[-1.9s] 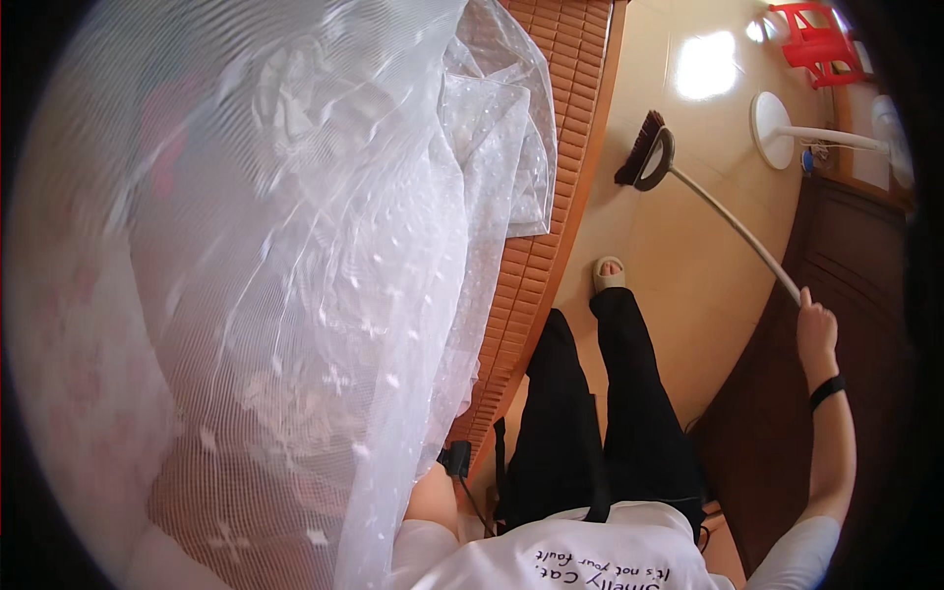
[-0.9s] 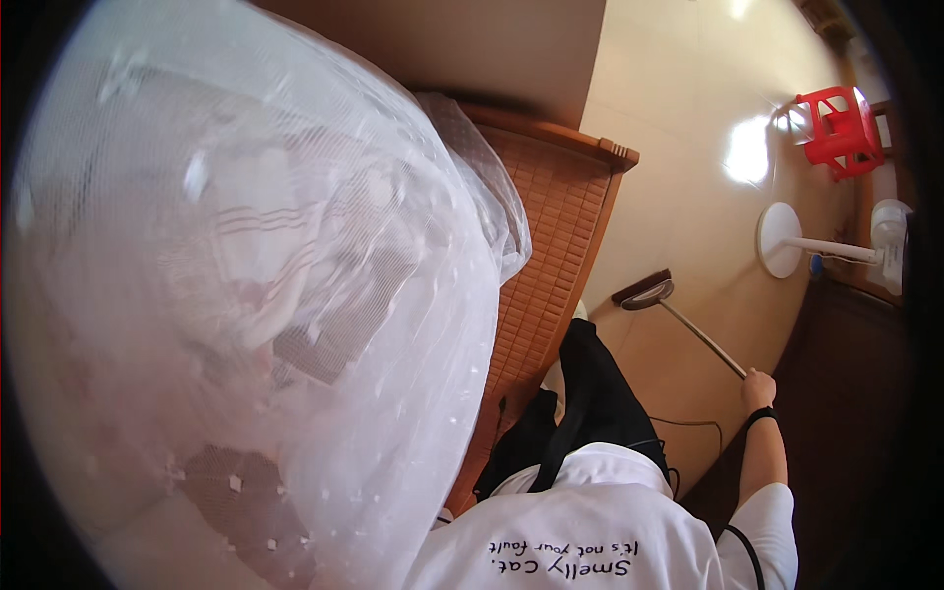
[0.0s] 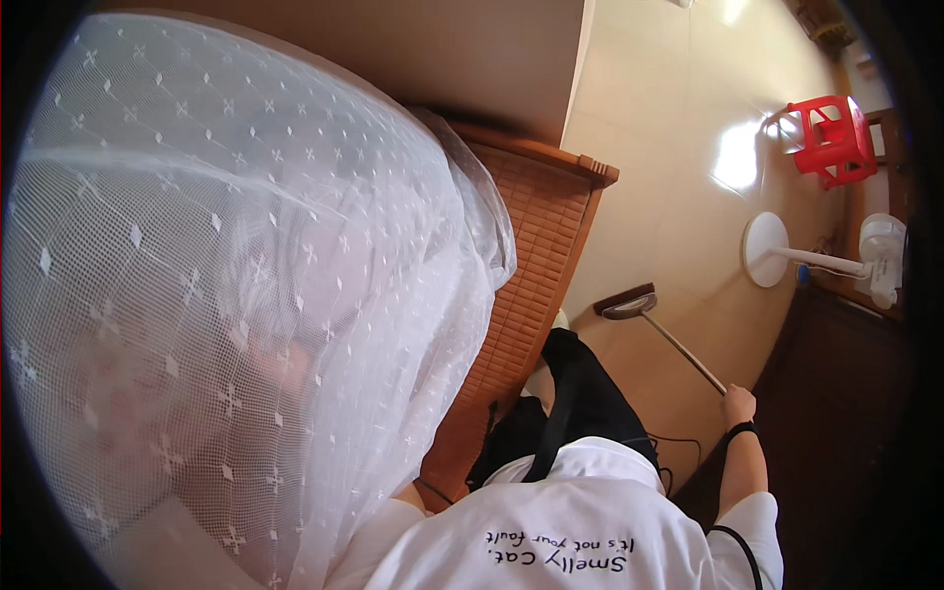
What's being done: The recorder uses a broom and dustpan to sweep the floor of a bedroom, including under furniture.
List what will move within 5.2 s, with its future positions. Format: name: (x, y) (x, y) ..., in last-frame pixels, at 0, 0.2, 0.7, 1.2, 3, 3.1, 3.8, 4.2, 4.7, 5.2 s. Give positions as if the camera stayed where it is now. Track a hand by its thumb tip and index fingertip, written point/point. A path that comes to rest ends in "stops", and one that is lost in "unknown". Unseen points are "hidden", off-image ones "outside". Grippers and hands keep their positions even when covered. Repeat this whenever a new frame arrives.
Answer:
broom with metal handle: (673, 341) (668, 331) (644, 271) (576, 350) (468, 445) (470, 442) (489, 453) (538, 389) (482, 414) (556, 359)
white patterned mosquito net: (265, 288) (272, 298) (349, 336) (334, 270) stops
left hand: (390, 381)/(389, 374) (391, 388)/(390, 381) (417, 422)/(415, 416) (449, 459)/(445, 455) (602, 513)/(597, 512) (600, 514)/(596, 512) (593, 518)/(589, 516) (587, 512)/(581, 510) (602, 498)/(594, 497) (645, 475)/(638, 476)
right hand: (730, 395)/(732, 395) (733, 395)/(734, 392) (681, 343)/(687, 340) (616, 397)/(620, 394) (495, 429)/(490, 423) (502, 426)/(496, 420) (520, 441)/(516, 436) (582, 386)/(576, 379) (517, 396)/(514, 388) (596, 337)/(592, 332)

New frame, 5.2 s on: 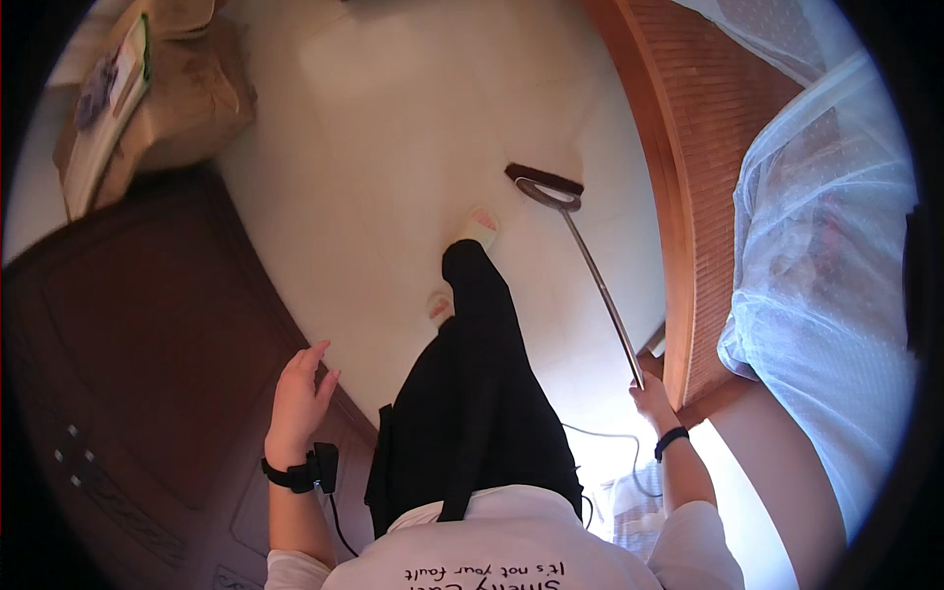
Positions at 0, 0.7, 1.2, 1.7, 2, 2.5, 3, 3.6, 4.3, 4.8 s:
broom with metal handle: (594, 271) (456, 142) (640, 307) (643, 247) (627, 341) (595, 314) (609, 379) (598, 376) (578, 416) (576, 431)
left hand: (335, 376)/(327, 347) (368, 457)/(355, 439) unknown
right hand: (637, 387)/(640, 383) (552, 191)/(557, 185) (706, 385)/(708, 387) (683, 329)/(689, 323) (654, 419)/(661, 411) (638, 376)/(644, 365) (666, 432)/(666, 424) (642, 413)/(647, 403) (624, 445)/(628, 437) (639, 467)/(638, 465)

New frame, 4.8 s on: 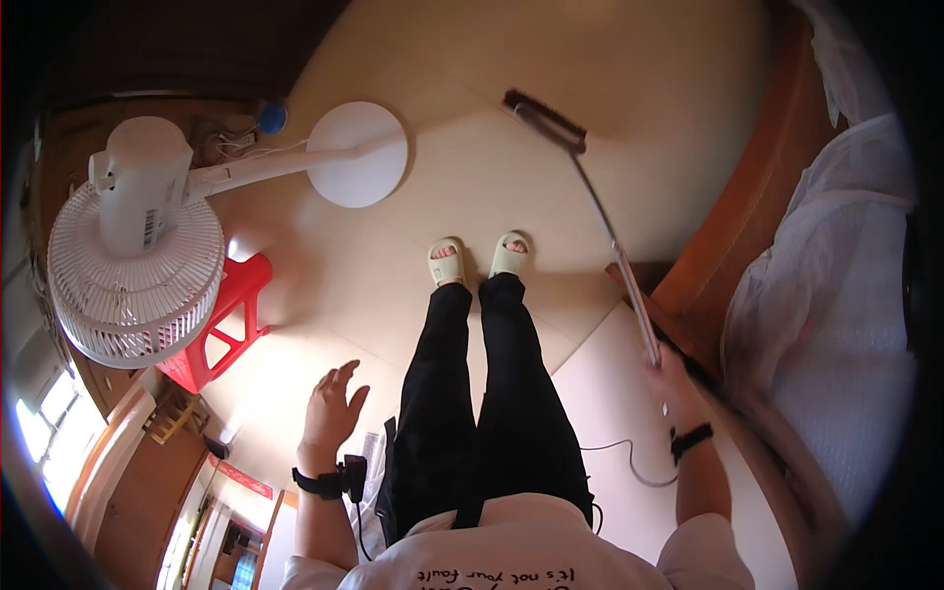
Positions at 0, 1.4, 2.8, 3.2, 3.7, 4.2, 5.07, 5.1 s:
broom with metal handle: (603, 218) (607, 266) (625, 296) (565, 319) (554, 289) (496, 353) (458, 370) (461, 371)
left hand: (363, 389)/(355, 365) (371, 380)/(362, 356) (377, 346)/(378, 316) (344, 371)/(344, 346) (310, 442)/(303, 423) (294, 436)/(289, 420) stops
right hand: (646, 365)/(649, 359) (642, 398)/(647, 402) (593, 396)/(590, 403) (534, 418)/(539, 410) (539, 373)/(543, 376) (500, 459)/(505, 457) (479, 469)/(486, 461) (479, 474)/(487, 465)

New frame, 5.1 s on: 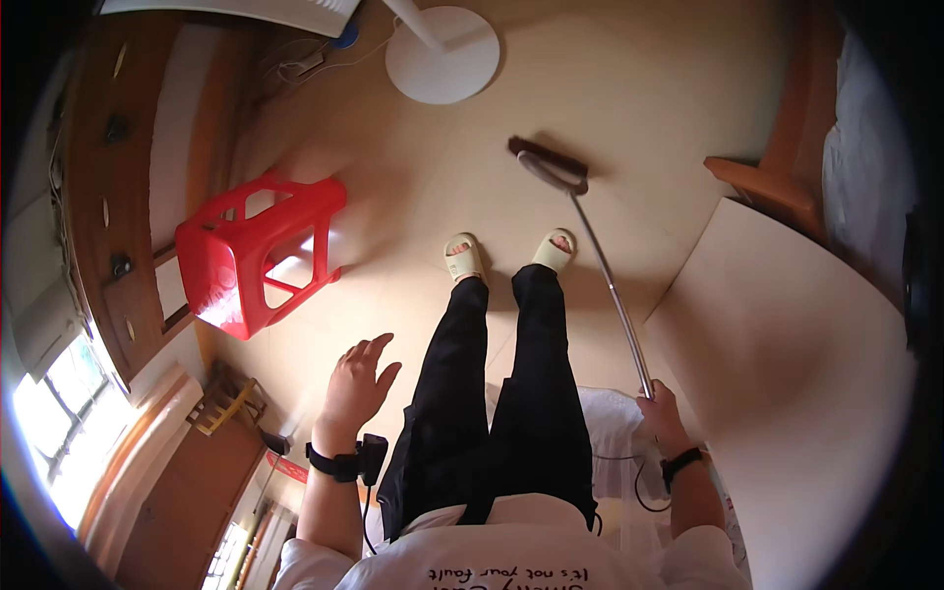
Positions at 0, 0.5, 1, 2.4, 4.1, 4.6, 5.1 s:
broom with metal handle: (603, 265) (627, 233) (692, 263) (555, 399) (661, 496) (673, 488) (684, 492)
sheer white mosquito net: (627, 457) (627, 457) (627, 457) (627, 457) (545, 518) (590, 514) (596, 519)
left hand: (395, 366)/(388, 339) (413, 360)/(411, 331) (471, 348)/(473, 313) (505, 458)/(525, 442) (659, 528)/(661, 511) (676, 518)/(675, 502) (679, 518)/(681, 501)
right hand: (640, 399)/(646, 386) (630, 343)/(638, 334) (665, 359)/(665, 360) (501, 427)/(497, 426) (514, 517)/(516, 515) (600, 501)/(580, 499) (593, 503)/(589, 494)

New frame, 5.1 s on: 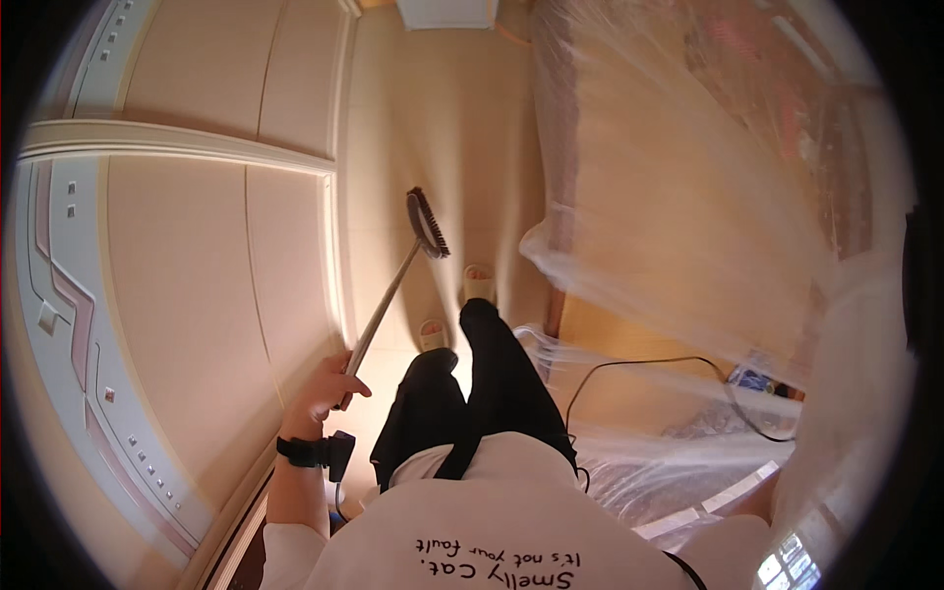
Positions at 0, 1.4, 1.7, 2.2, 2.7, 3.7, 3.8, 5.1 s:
broom with metal handle: (389, 295) (540, 187) (567, 98) (545, 130) (467, 49) (459, 229) (465, 242) (550, 214)
sheer white mosquito net: (723, 236) (795, 138) stops
left hand: (367, 384)/(371, 354) (392, 321)/(394, 281) (271, 314)/(272, 304) (310, 285)/(311, 277) (311, 296)/(311, 287) (321, 383)/(318, 367) (321, 390)/(319, 375) (351, 416)/(350, 402)
right hand: (652, 281)/(651, 270) (554, 230)/(556, 241) (592, 153)/(593, 159) (595, 210)/(597, 189) (545, 70)/(537, 56) (533, 298)/(528, 275) (537, 313)/(531, 290) (577, 295)/(583, 292)

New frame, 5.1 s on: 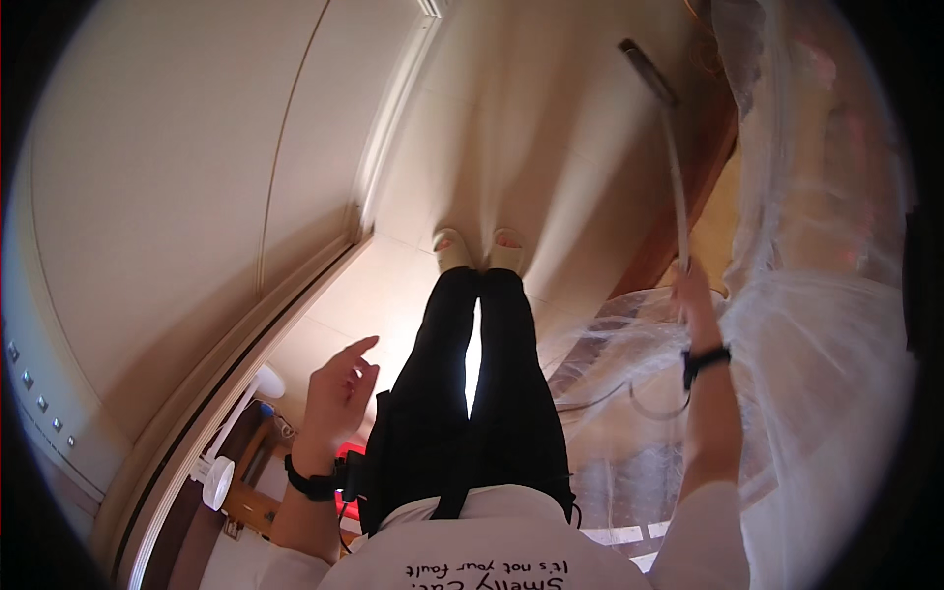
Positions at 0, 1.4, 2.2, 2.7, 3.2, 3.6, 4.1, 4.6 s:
broom with metal handle: (676, 170) (570, 328) (522, 257) (448, 296) (411, 408) (440, 383) (369, 414) (375, 397)
left hand: (372, 369)/(372, 342) (352, 418)/(356, 399) (333, 452)/(330, 436) (311, 483)/(305, 472) (296, 480)/(292, 472) (312, 478)/(310, 470) (318, 486)/(313, 479) (330, 496)/(325, 489)
right hand: (674, 263)/(677, 262) (544, 413)/(548, 411) (532, 356)/(541, 348) (476, 364)/(483, 355) (435, 462)/(441, 454) (453, 420)/(457, 420) (402, 474)/(406, 466) (416, 453)/(417, 443)

